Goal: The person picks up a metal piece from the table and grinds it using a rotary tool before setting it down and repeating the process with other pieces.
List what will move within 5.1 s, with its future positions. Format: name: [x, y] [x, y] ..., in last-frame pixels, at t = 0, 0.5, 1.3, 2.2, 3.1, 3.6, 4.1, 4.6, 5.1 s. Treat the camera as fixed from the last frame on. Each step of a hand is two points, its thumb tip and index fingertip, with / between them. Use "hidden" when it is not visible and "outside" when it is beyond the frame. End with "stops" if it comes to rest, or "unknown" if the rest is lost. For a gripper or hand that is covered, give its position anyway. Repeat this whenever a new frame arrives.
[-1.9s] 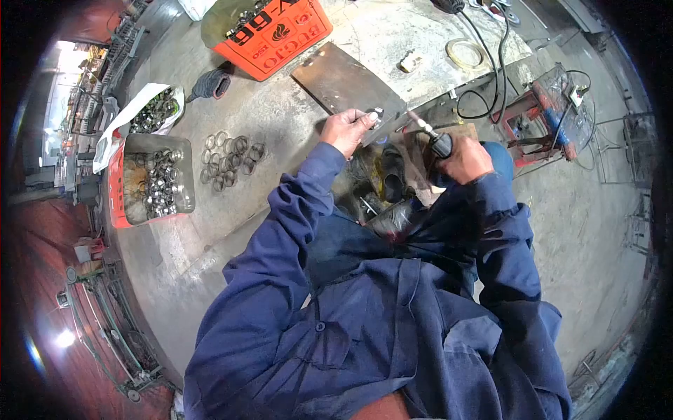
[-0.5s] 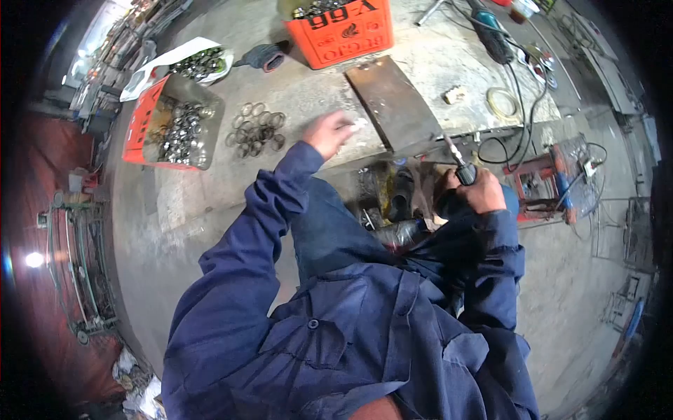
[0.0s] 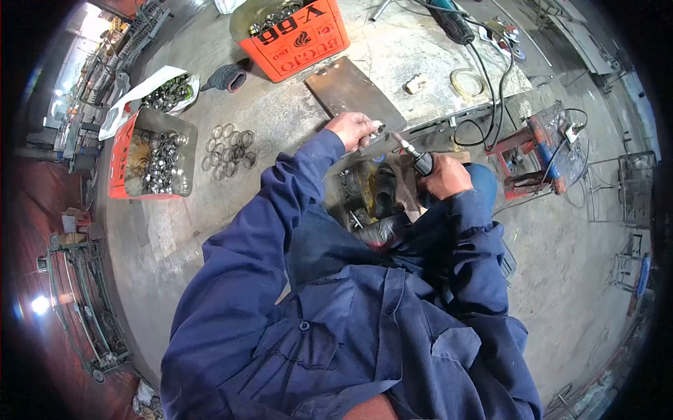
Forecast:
rotary grinding tool: [422, 162] [399, 157] [396, 159] [400, 153] [400, 151] [396, 156] stops
left hand: [379, 124]/[374, 134] [373, 133]/[373, 139] [368, 137]/[367, 142] [370, 134]/[368, 140] [373, 130]/[371, 136] [375, 129]/[372, 136] [369, 136]/[367, 140] stops
right hand: [426, 181]/[431, 169] [405, 172]/[413, 164] [397, 172]/[409, 165] [401, 167]/[412, 160] [404, 166]/[414, 161] [402, 170]/[411, 163] [407, 165]/[409, 164] [406, 167]/[407, 164] [402, 171]/[407, 163]

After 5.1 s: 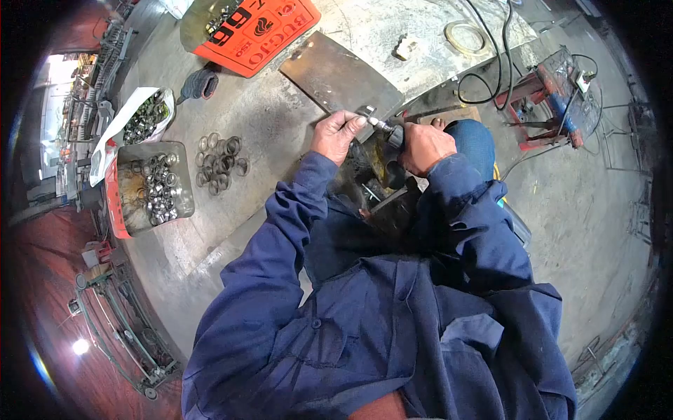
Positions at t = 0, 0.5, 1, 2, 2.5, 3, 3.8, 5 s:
rotary grinding tool: [395, 135] [396, 137] [401, 133] [454, 139] [450, 139] stops
metal ring: [241, 166] [241, 166] [241, 166] [241, 166] [241, 166] [242, 167] [244, 170] [364, 108]
left hand: [364, 121]/[363, 125] [365, 118]/[363, 123] [364, 118]/[364, 125] [360, 115]/[360, 119] [355, 125]/[355, 123] [173, 85]/[184, 94] [248, 176]/[239, 168] [365, 102]/[362, 108]
right hand: [407, 153]/[411, 142] [404, 152]/[412, 142] [408, 148]/[419, 139] [454, 159]/[461, 138] [449, 161]/[458, 142] stops

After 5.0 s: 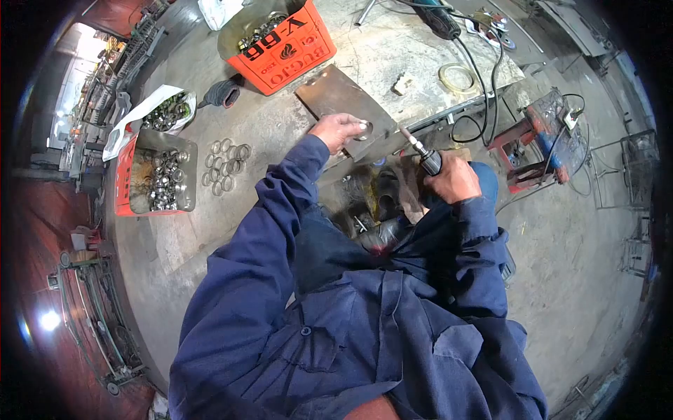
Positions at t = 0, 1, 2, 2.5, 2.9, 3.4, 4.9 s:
rotary grinding tool: [430, 161] [413, 163] [393, 158] [389, 161] [394, 156] [395, 161] [394, 161]
left hand: [363, 125]/[360, 131] [364, 129]/[365, 135] [359, 139]/[360, 142] [359, 141]/[359, 145] [360, 141]/[359, 144] stops
right hand: [428, 179]/[437, 166] [417, 178]/[423, 168] [400, 173]/[407, 162] [402, 172]/[405, 165] [403, 170]/[406, 167] [400, 179]/[405, 166] [401, 176]/[407, 169]

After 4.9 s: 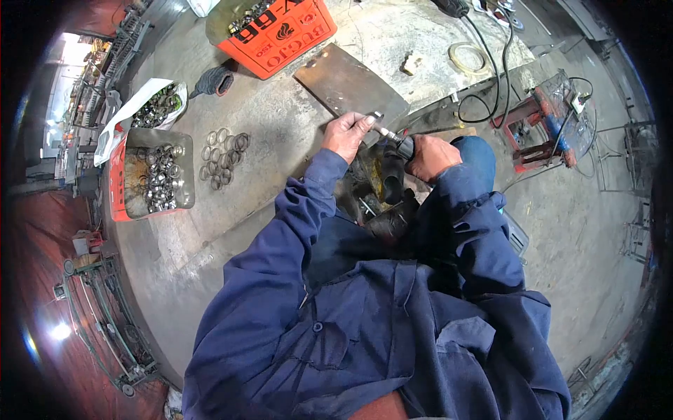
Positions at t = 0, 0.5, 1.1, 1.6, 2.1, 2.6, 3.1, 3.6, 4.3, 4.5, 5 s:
rotary grinding tool: [406, 146] [432, 149] [430, 148] [432, 147] [436, 147] [438, 146] [433, 148] [418, 145] [406, 146] [409, 144] [410, 142]
metal ring: [374, 119] [236, 11] hidden hidden hidden hidden hidden hidden hidden hidden hidden
metal ring: [234, 157] hidden hidden [313, 107] [376, 115] stops
left hand: [372, 121]/[372, 129] [228, 12]/[235, 14] [247, 152]/[241, 145] [300, 106]/[312, 112] [377, 104]/[375, 115] [380, 106]/[373, 117] [379, 111]/[374, 120] [382, 117]/[381, 124] [377, 124]/[378, 130] stops
right hand: [414, 162]/[419, 154] [431, 169]/[437, 151] [427, 163]/[435, 144] [435, 167]/[439, 147] [435, 169]/[442, 150] [438, 167]/[445, 153] [437, 169]/[441, 152] [427, 160]/[429, 151] [416, 162]/[421, 150] stops

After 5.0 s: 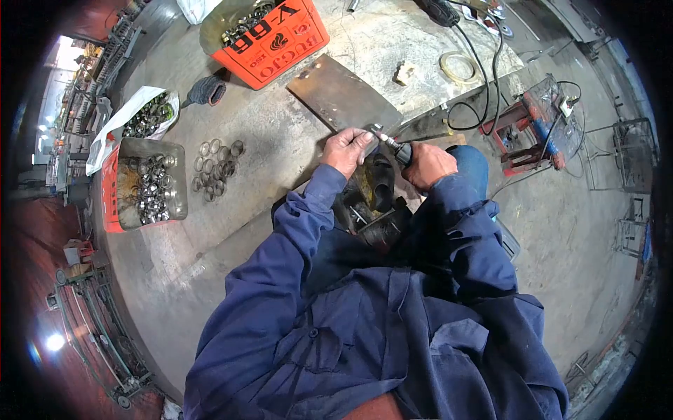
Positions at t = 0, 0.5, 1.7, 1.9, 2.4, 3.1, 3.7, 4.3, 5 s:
rotary grinding tool: [403, 152] [404, 151] [403, 153] [401, 157] [404, 157] [433, 157] [428, 156] stops
metal ring: [373, 130] [375, 130] [374, 131] [374, 130] [372, 131] [327, 74] hidden hidden hidden
metal ring: [237, 148] [237, 148] [237, 148] [237, 148] [237, 148] [237, 148] [237, 148] [255, 129] [370, 131]
left hand: [371, 134]/[372, 142] [371, 133]/[370, 137] [370, 134]/[370, 138] [370, 134]/[371, 140] [369, 135]/[368, 136] [318, 85]/[318, 81] [235, 155]/[231, 153] [263, 132]/[255, 126] [372, 127]/[369, 132]
right hand: [412, 169]/[416, 157] [413, 169]/[416, 157] [412, 170]/[415, 159] [410, 173]/[414, 162] [413, 172]/[417, 162] [433, 175]/[442, 161] [422, 172]/[435, 156] [429, 174]/[437, 158] [428, 176]/[436, 164]

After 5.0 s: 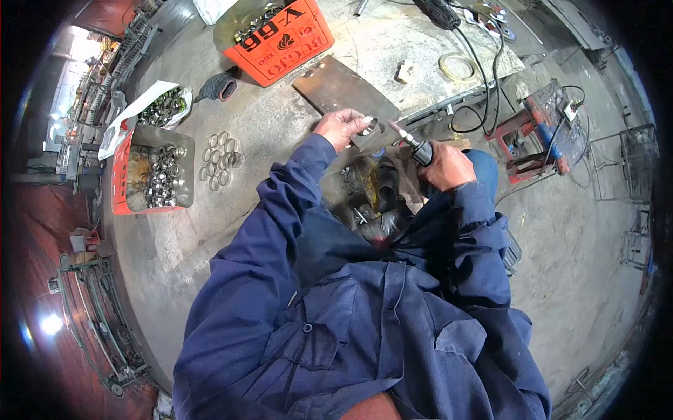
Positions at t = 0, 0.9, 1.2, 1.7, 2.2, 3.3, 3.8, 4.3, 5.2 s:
rotary grinding tool: [422, 152] [396, 149] [394, 150] [397, 151] [399, 148] [398, 150] [403, 151] [427, 152] [429, 150]
metal ring: [367, 125] [367, 127] [366, 127] [367, 127] [367, 126] [367, 126] [366, 126] [291, 34] hidden
left hand: [368, 120]/[366, 126] [364, 127]/[364, 136] [362, 129]/[363, 137] [364, 130]/[364, 137] [364, 129]/[364, 136] [364, 130]/[364, 135] [362, 129]/[362, 134] [281, 36]/[287, 35] [241, 152]/[238, 150]
right hand: [423, 169]/[431, 158] [397, 160]/[410, 152] [396, 162]/[405, 154] [408, 162]/[411, 158] [407, 161]/[411, 154] [405, 167]/[410, 157] [410, 168]/[415, 156] [424, 169]/[434, 152] [422, 164]/[435, 151]

